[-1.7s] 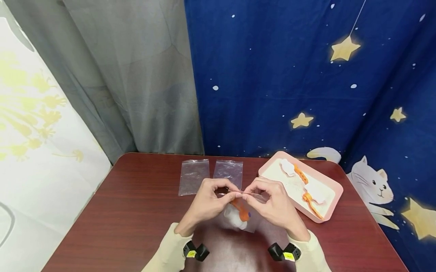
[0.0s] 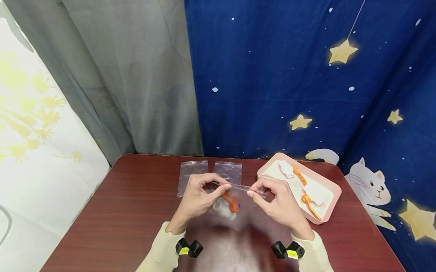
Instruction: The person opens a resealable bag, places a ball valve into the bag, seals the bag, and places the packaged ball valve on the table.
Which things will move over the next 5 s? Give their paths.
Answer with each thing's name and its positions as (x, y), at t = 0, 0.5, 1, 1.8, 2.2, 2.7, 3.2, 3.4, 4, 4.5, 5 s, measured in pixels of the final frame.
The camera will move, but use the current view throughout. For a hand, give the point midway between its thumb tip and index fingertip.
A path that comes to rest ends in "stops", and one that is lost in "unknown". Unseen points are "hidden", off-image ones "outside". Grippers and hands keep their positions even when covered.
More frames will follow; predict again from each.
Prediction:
clear resealable bag containing a white and orange ball valve: (230, 206) (231, 204) (231, 203) (233, 212) (234, 214) (234, 215) (232, 213) (232, 213) (228, 207) (227, 205) (231, 205)
left hand: (226, 188) (225, 186) (225, 186) (237, 193) (239, 194) (238, 196) (234, 193) (234, 192) (225, 186) (219, 182) (219, 182)
right hand: (246, 195) (249, 194) (255, 195) (239, 197) (237, 200) (237, 201) (239, 201) (240, 201) (244, 200) (248, 199) (249, 197)

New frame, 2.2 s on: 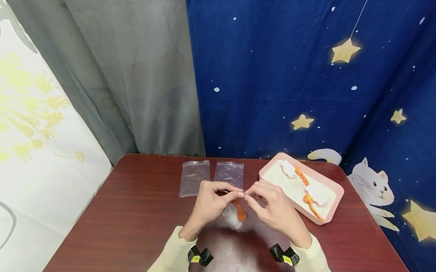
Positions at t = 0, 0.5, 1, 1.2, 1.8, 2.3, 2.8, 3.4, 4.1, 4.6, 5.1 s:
clear resealable bag containing a white and orange ball valve: (236, 214) (236, 215) (234, 213) (234, 213) (230, 207) (229, 205) (233, 205) (247, 199) (245, 198) (228, 190) (203, 184)
left hand: (241, 194) (240, 196) (236, 193) (236, 192) (227, 186) (221, 182) (221, 182) (229, 182) (232, 185) (214, 178) (189, 171)
right hand: (239, 200) (239, 201) (241, 201) (242, 201) (246, 200) (250, 199) (251, 197) (257, 180) (260, 178) (258, 178) (271, 185)

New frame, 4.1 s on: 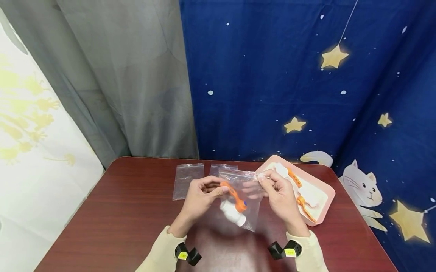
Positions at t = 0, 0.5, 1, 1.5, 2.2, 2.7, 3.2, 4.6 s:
clear resealable bag containing a white and orange ball valve: (238, 200) (221, 192) (197, 186) (176, 184) (148, 190) (148, 195) stops
left hand: (225, 188) (207, 180) (183, 173) (162, 173) (138, 179) (141, 186) (139, 187) (169, 175)
right hand: (253, 180) (251, 180) (264, 187) (277, 197) stops

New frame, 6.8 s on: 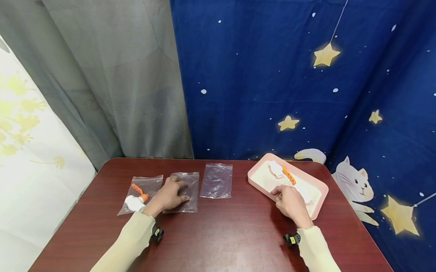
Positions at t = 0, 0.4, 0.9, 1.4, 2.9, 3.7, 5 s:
empty clear resealable bag: (182, 192) (182, 192) (182, 192) (184, 192) (177, 189) (188, 188) (225, 210)
left hand: (184, 191) (177, 178) (173, 181) (174, 181) (170, 172) (181, 169) (224, 192)
right hand: (273, 197) (273, 197) (273, 197) (274, 197) (273, 197) (272, 196) (238, 190)

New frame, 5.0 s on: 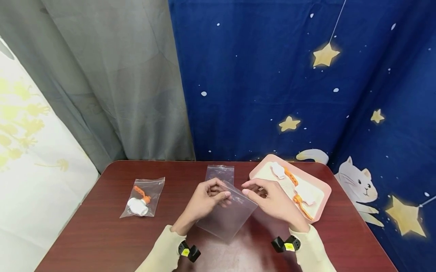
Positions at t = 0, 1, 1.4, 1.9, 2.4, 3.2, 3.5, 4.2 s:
left hand: (225, 193) (224, 191) (219, 190) (229, 201) (228, 203) (226, 205) (226, 207) (228, 209)
right hand: (239, 191) (237, 200) (233, 202) (229, 204) (229, 201) (227, 204) (227, 206) (227, 208)

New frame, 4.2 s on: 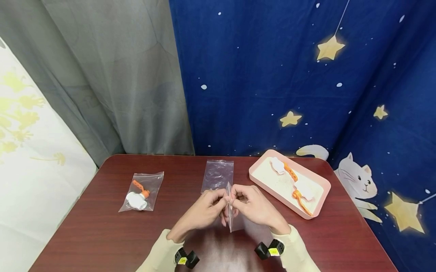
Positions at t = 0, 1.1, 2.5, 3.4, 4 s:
empty clear resealable bag: (230, 206) (230, 208) (228, 201) (220, 203) (223, 201)
left hand: (228, 205) (228, 205) (220, 202) (204, 199) (214, 188)
right hand: (226, 204) (227, 204) (228, 198) (228, 198) (229, 192)

